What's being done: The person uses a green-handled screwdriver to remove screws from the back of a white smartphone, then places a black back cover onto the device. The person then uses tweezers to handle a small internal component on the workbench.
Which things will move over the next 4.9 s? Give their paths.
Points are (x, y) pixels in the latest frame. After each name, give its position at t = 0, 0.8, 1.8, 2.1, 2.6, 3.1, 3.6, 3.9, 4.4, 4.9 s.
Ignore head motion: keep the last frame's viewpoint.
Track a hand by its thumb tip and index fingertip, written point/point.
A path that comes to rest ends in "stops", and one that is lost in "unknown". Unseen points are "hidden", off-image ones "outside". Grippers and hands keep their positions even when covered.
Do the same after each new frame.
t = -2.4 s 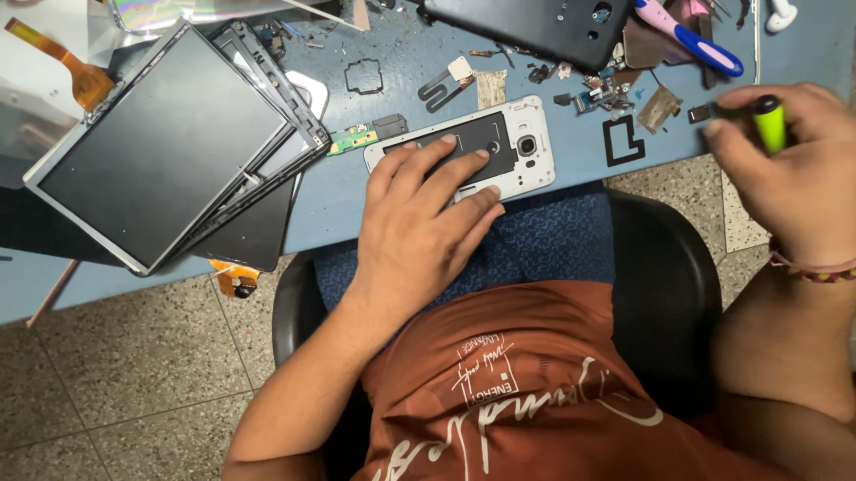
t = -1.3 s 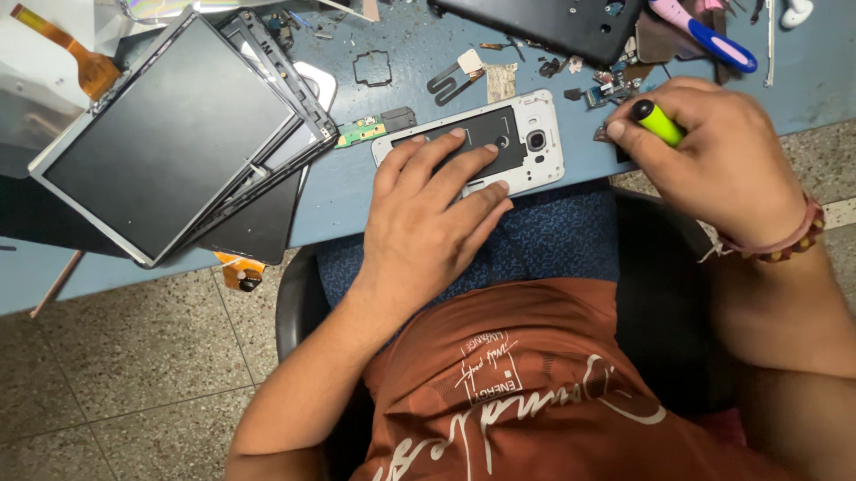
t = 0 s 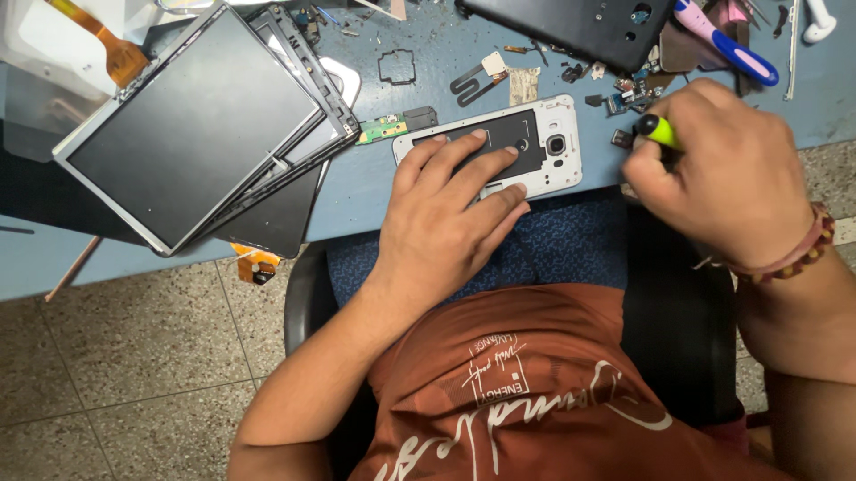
green-handled screwdriver: (661, 132) (567, 205) (666, 187) (662, 190) (660, 188) (658, 189) (682, 182) (717, 149) (705, 160) (720, 139)
left hand: (520, 210)/(514, 191) (527, 226)/(518, 209) (508, 204)/(507, 191) (509, 204)/(507, 191) (510, 204)/(509, 191) (512, 204)/(511, 191) (521, 213)/(512, 174) (527, 220)/(528, 198) (525, 215)/(523, 197) (526, 218)/(510, 207)
right hand: (638, 140)/(661, 130) (541, 221)/(540, 204) (713, 191)/(688, 169) (702, 183)/(678, 171) (701, 187)/(675, 173) (695, 188)/(674, 173) (715, 185)/(698, 164) (729, 148)/(752, 120) (712, 168)/(738, 114) (729, 139)/(756, 96)

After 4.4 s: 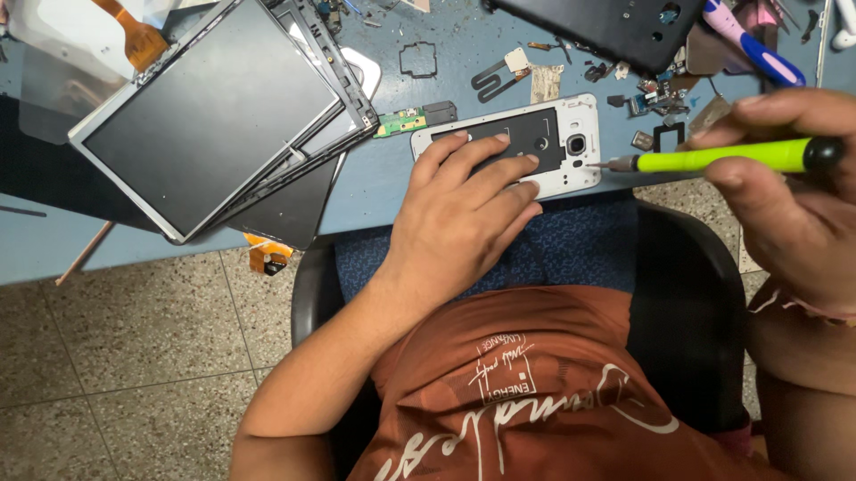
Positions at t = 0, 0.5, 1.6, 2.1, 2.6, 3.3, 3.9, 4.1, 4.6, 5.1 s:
green-handled screwdriver: (716, 159) (730, 139) (732, 82) (671, 97) (582, 95) (587, 94) (576, 100) (572, 103) (563, 114) (573, 100)
white smartphone: (507, 152) (508, 152) (509, 156) (511, 159) (513, 162) (515, 165) stops
left hand: (531, 211)/(529, 192) (532, 213)/(517, 202) (501, 202)/(476, 201) (496, 177)/(477, 150) (490, 171)/(478, 147) (493, 171)/(484, 147) (500, 178)/(481, 151) (509, 187)/(482, 151) (525, 209)/(485, 153) (513, 222)/(487, 154)
right hand: (722, 168)/(751, 113) (740, 139)/(769, 97) (739, 84)/(747, 59) (687, 111)/(718, 61) (577, 99)/(610, 47) (583, 99)/(615, 55) (569, 106)/(593, 54) (566, 111)/(590, 59) (552, 148)/(553, 92) (540, 136)/(572, 90)

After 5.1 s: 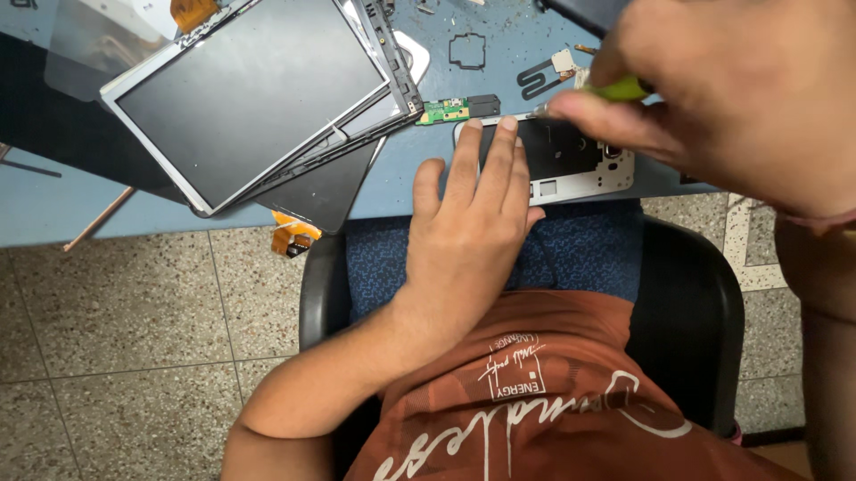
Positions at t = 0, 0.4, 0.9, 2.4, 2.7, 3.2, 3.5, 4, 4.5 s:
green-handled screwdriver: (613, 91) (616, 82) (624, 65) (620, 74) (617, 76) (617, 69) (608, 85) (610, 69) (604, 76)
right hand: (575, 125)/(613, 81) (585, 121)/(599, 72) (584, 110)/(603, 59) (587, 113)/(608, 68) (579, 114)/(599, 66) (585, 110)/(609, 64) (577, 120)/(597, 78) (579, 114)/(598, 62) (578, 112)/(594, 63)

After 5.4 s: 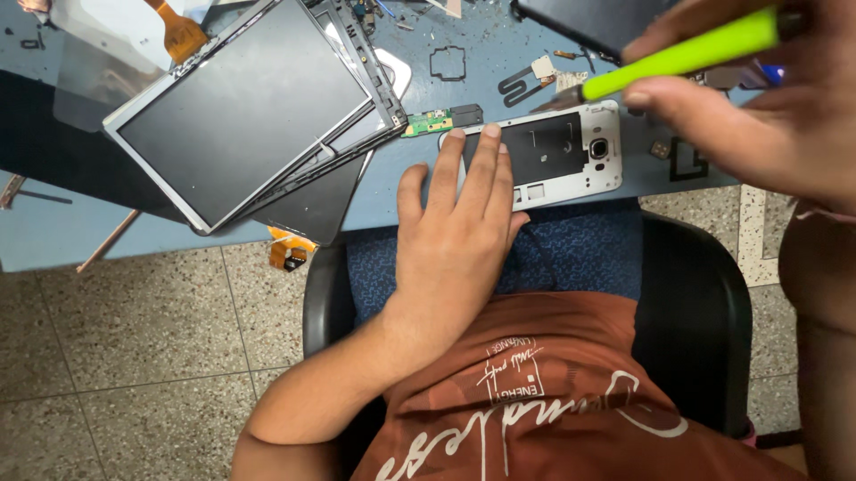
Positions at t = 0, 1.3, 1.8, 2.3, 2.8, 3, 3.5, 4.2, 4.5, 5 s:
green-handled screwdriver: (669, 60) (772, 171) (702, 169) (743, 155) (745, 160) (747, 161) (737, 133) (775, 113) (737, 122) (768, 125)
small square metal component: (659, 150) (659, 150) (659, 152) (687, 147) (681, 151) stops
left hand: (516, 220)/(499, 150) (530, 218)/(519, 163) (532, 218)/(522, 162) stops
right hand: (647, 104)/(662, 49) (703, 175)/(728, 139) (660, 168)/(674, 145) (704, 148)/(709, 140) (713, 158)/(708, 140) (711, 157)/(710, 140) (695, 132)/(713, 121) (748, 125)/(747, 102) (683, 137)/(712, 108) (729, 125)/(736, 120)

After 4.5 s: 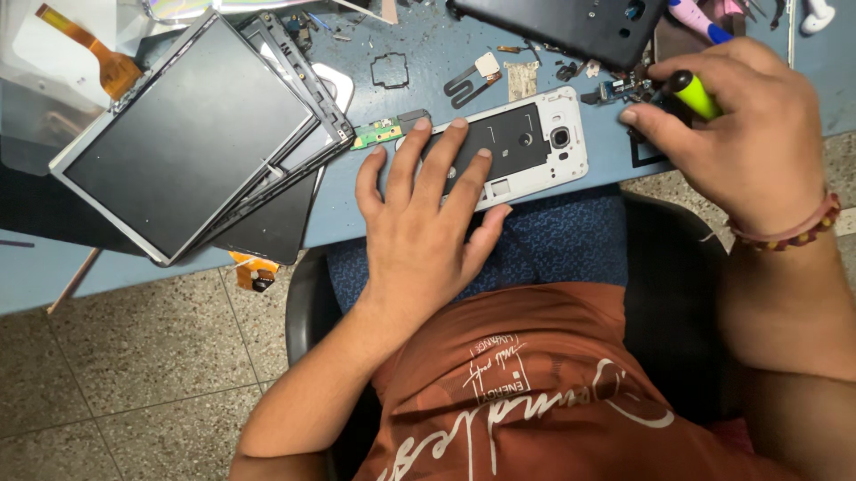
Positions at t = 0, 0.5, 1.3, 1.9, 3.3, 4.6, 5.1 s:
green-handled screwdriver: (694, 96) (727, 97) (653, 9) (784, 20) (699, 156) outside hidden
black phone back cover: (560, 13) (560, 13) outside (644, 23) (562, 167) (537, 165) (531, 163)
pink and blue toothbrush: (693, 17) (693, 17) (693, 17) (693, 17) (693, 17) outside outside
left hand: (499, 212)/(481, 157) (498, 210)/(481, 156) (503, 210)/(485, 154) (503, 211)/(488, 153) (516, 243)/(486, 149) (508, 233)/(502, 164) (509, 233)/(502, 165)
right hand: (643, 117)/(668, 84) (688, 100)/(695, 95) (595, 68)/outside (687, 71)/(723, 28) (631, 207)/(641, 104) outside unknown

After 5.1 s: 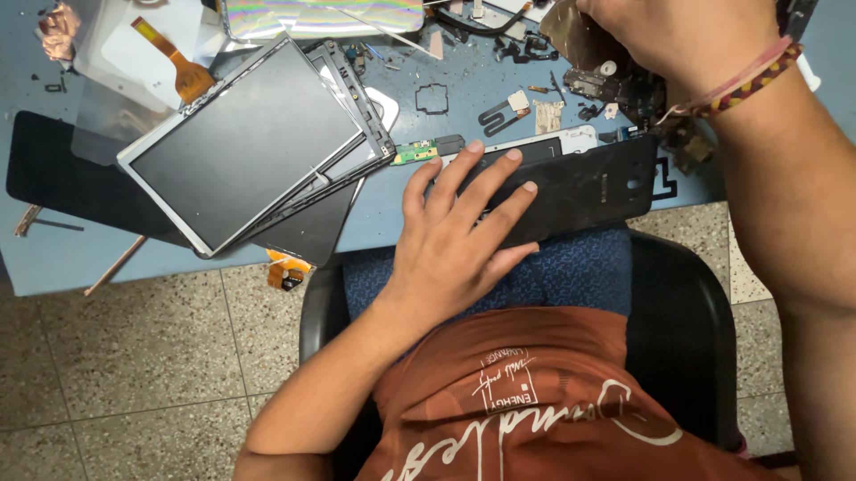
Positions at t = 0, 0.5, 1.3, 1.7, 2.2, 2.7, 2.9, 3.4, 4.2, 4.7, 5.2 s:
green-handled screwdriver: hidden hidden (703, 100) (738, 135) (702, 194) (733, 196) (732, 198) (660, 209) (623, 222) (620, 226) (604, 229)
black phone back cover: (555, 191) (559, 175) (485, 118) (526, 166) (515, 176) (473, 165) (506, 185) (513, 178) stops
pink and blue toothbrush: (660, 54) (690, 81) stops
left hand: (530, 254)/(529, 191) (524, 247)/(509, 180) (477, 200)/(432, 143) (486, 243)/(471, 167) (479, 251)/(465, 176) (444, 247)/(411, 177) (474, 261)/(451, 187) (486, 251)/(467, 178) (487, 250)/(470, 176) (489, 244)/(471, 178) (480, 241)/(478, 182)

